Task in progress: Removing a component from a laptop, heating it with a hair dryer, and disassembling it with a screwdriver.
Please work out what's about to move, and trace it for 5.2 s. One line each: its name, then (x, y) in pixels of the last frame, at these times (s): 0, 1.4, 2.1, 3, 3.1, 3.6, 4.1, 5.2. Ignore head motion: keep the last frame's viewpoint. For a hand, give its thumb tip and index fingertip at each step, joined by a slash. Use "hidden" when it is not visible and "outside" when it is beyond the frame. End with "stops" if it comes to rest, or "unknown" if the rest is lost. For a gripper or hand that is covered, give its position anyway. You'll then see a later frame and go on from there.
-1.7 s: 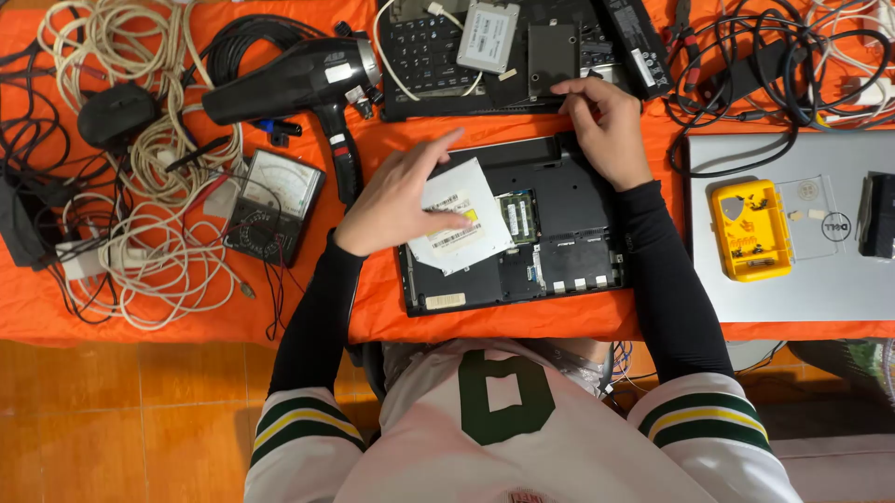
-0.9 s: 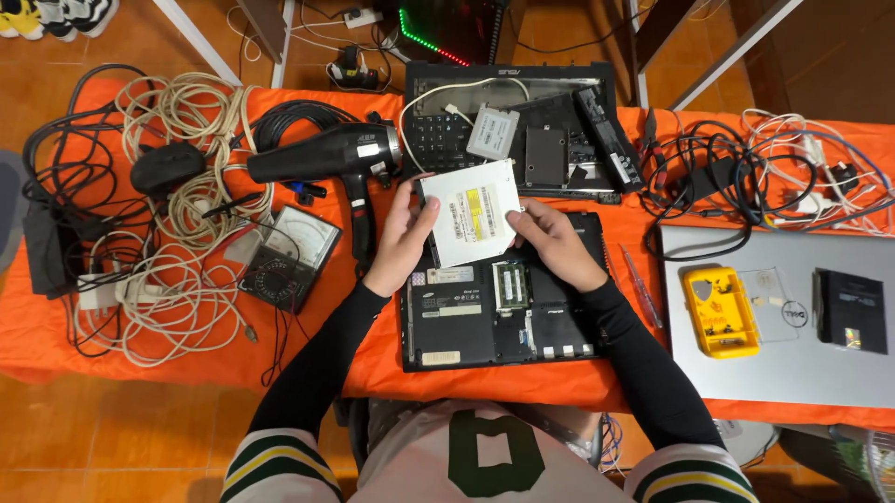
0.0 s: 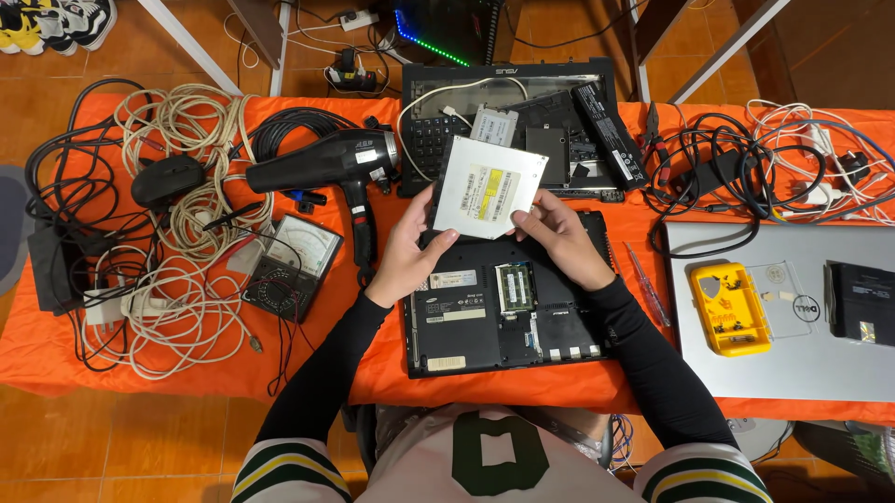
left hand: (456, 232)/(440, 181) (453, 232)/(437, 177) (439, 218)/(442, 187) (439, 216)/(441, 187) (437, 215)/(439, 186) (430, 210)/(433, 183) stops
right hand: (519, 216)/(510, 204) (529, 207)/(506, 210) (533, 205)/(514, 206) (519, 216)/(511, 194) (522, 216)/(512, 196) (538, 215)/(511, 194) (535, 211)/(514, 190) (530, 213)/(509, 193)

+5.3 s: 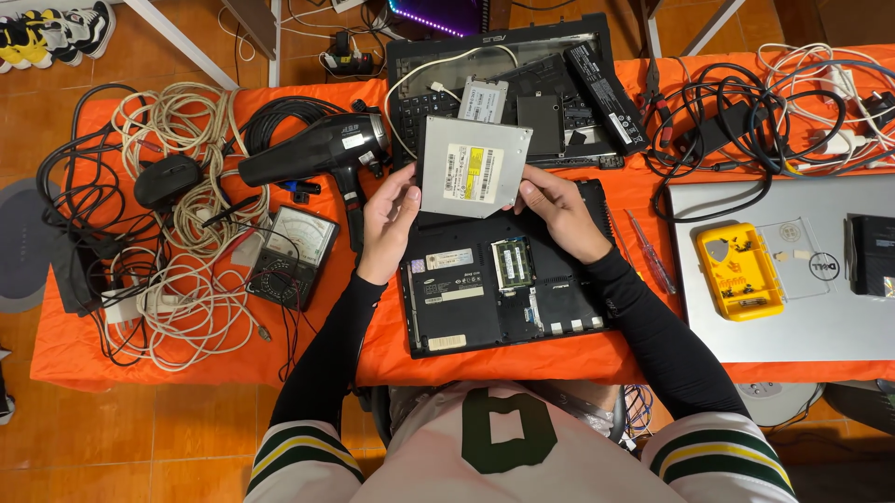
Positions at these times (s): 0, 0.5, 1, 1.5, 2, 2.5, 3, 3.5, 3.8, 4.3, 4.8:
silver laptop optical drive: (473, 168) (468, 168) (469, 167) (469, 175) (440, 220) (290, 171) (221, 167) (226, 172) (308, 150) (328, 154) (335, 154)
black hair dryer: (323, 149) (323, 149) (323, 149) (323, 149) (323, 149) (323, 149) (328, 141) (409, 135) (478, 162) (500, 161) (500, 161)
left hand: (418, 191)/(419, 165) (414, 189)/(415, 162) (414, 189)/(415, 162) (424, 194)/(420, 168) (399, 252)/(410, 164) (237, 192)/(308, 130) (174, 199)/(213, 121) (179, 208)/(218, 127) (267, 165)/(318, 109) (293, 171)/(340, 116) (357, 179)/(290, 115)
right hand: (523, 186)/(501, 168) (519, 189)/(498, 172) (510, 192)/(495, 177) (509, 196)/(508, 173) (489, 249)/(473, 244) (432, 243)/(419, 225) (325, 187)/(330, 181) (421, 192)/(429, 175) (480, 211)/(477, 205) (494, 212)/(493, 207) (495, 218)/(494, 209)

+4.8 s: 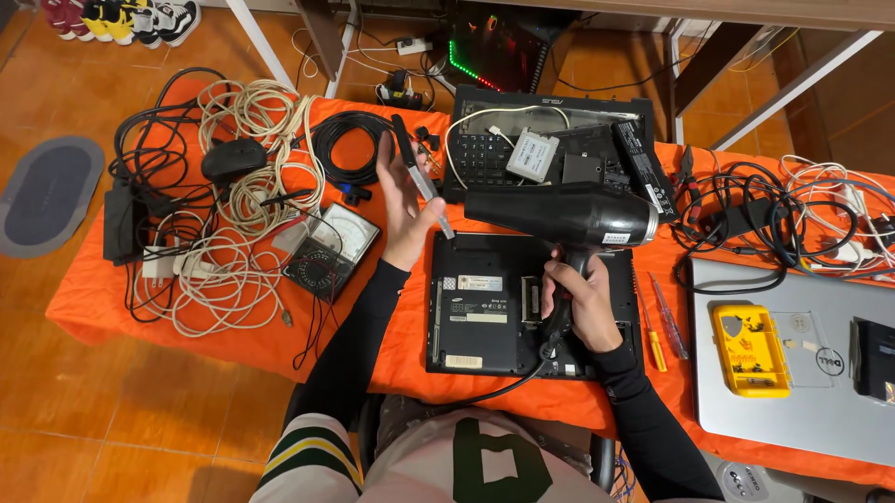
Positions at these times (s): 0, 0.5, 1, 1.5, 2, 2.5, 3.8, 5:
silver laptop optical drive: (421, 176) (417, 167) (408, 171) (405, 170) (412, 173) (421, 175) (439, 155) (420, 181)
left hand: (438, 201)/(387, 135) (450, 185)/(377, 137) (416, 185)/(379, 142) (364, 174)/(413, 138) (368, 173)/(419, 136) (383, 179)/(434, 140) (399, 169)/(418, 149) (400, 178)/(443, 168)

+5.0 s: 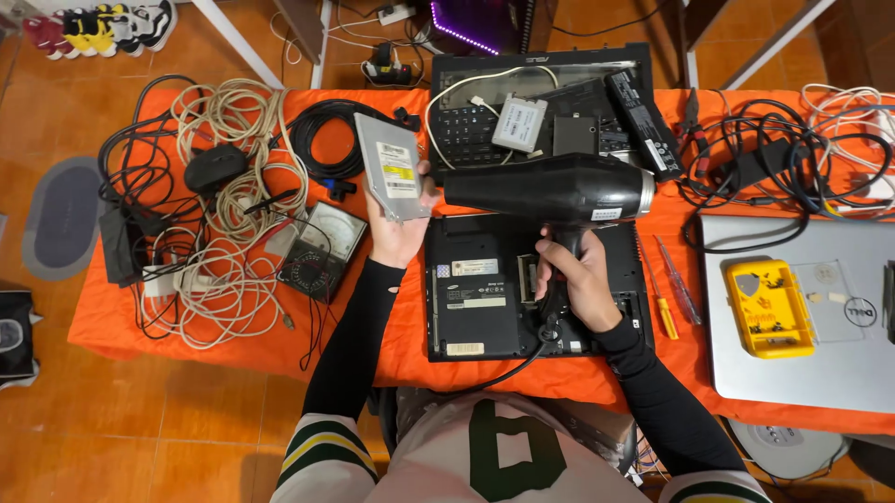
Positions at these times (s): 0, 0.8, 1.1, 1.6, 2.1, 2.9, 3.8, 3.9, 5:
silver laptop optical drive: (392, 168) (401, 153) (395, 143) (403, 148) (408, 157) (405, 164) (412, 166) (411, 168) (435, 157)
black hair dryer: (559, 189) (560, 190) (557, 193) (559, 192) (555, 194) (546, 199) (537, 207) (540, 206) (587, 271)
left hand: (369, 168)/(415, 150) (378, 159)/(375, 141) (355, 161)/(368, 138) (360, 162)/(367, 135) (375, 173)/(364, 148) (365, 176)/(375, 156) (374, 171)/(384, 152) (374, 177)/(384, 158) (396, 177)/(423, 158)
right hand: (546, 245)/(543, 235) (545, 244)/(540, 236) (542, 244)/(539, 237) (541, 244)/(537, 237) (542, 244)/(538, 237) (537, 251)/(536, 245) (528, 254)/(525, 247) (528, 255)/(527, 247) (551, 291)/(559, 283)

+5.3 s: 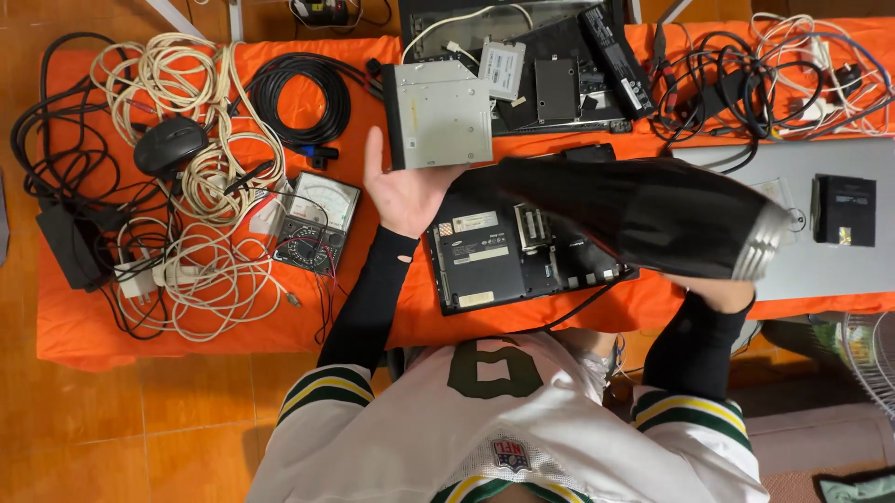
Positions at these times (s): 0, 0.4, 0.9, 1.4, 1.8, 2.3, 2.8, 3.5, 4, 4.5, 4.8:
silver laptop optical drive: (439, 115) (441, 93) (440, 126) (459, 137) (425, 122) (438, 135) (436, 137) (439, 139) (463, 148) (491, 154) (463, 154)
black hair dryer: (654, 214) (631, 133) (653, 109) (668, 82) (672, 84) (667, 87) (683, 86) (699, 78) (704, 76) (740, 60) (731, 63)
left hand: (372, 130)/(426, 102) (370, 104)/(431, 76) (366, 133)/(441, 76) (410, 150)/(470, 92) (422, 157)/(420, 104) (439, 181)/(415, 119) (438, 180)/(419, 121) (434, 177)/(447, 113) (458, 193)/(442, 107) (515, 197)/(447, 99) (425, 179)/(450, 126)
right hand: (631, 230)/(645, 209) (639, 181)/(651, 154) (639, 141)/(645, 107) (628, 132)/(644, 102) (635, 133)/(641, 116) (631, 135)/(633, 110) (627, 146)/(632, 117) (639, 145)/(646, 124) (637, 136)/(646, 116) (683, 123)/(704, 93) (675, 125)/(683, 101)

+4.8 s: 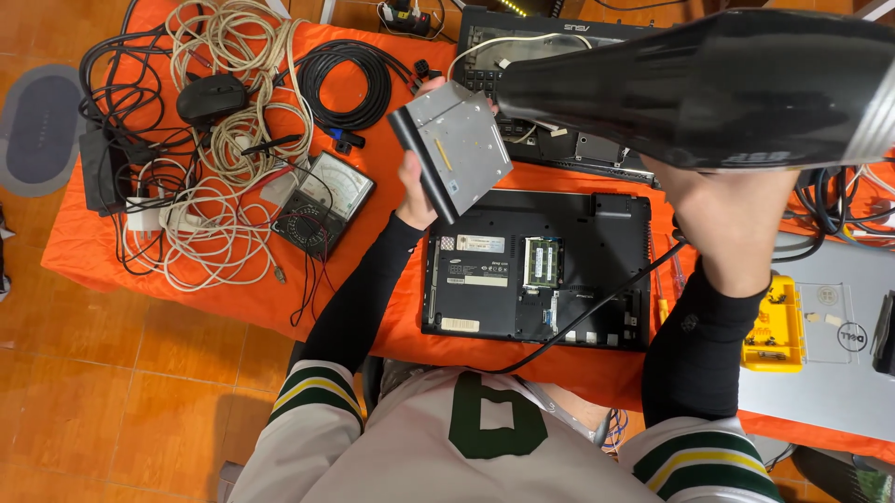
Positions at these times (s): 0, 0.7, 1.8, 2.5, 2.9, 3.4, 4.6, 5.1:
silver laptop optical drive: (452, 148) (422, 130) (406, 114) (401, 113) (406, 117) (412, 120) stops
black hair dryer: (720, 92) (687, 95) (647, 106) (650, 109) (650, 107) (649, 108) (644, 105) (654, 104)
left hand: (402, 160)/(449, 119) (351, 127)/(402, 60) (329, 122)/(395, 56) (333, 123)/(397, 56) (337, 126)/(401, 59) (335, 125)/(409, 61) (338, 125)/(415, 65) (334, 122)/(415, 65)
right hand: (654, 152)/(662, 125) (632, 145)/(653, 113) (604, 154)/(616, 128) (608, 162)/(611, 128) (607, 161)/(612, 129) (614, 158)/(613, 129) (616, 160)/(618, 125) (621, 154)/(625, 120)

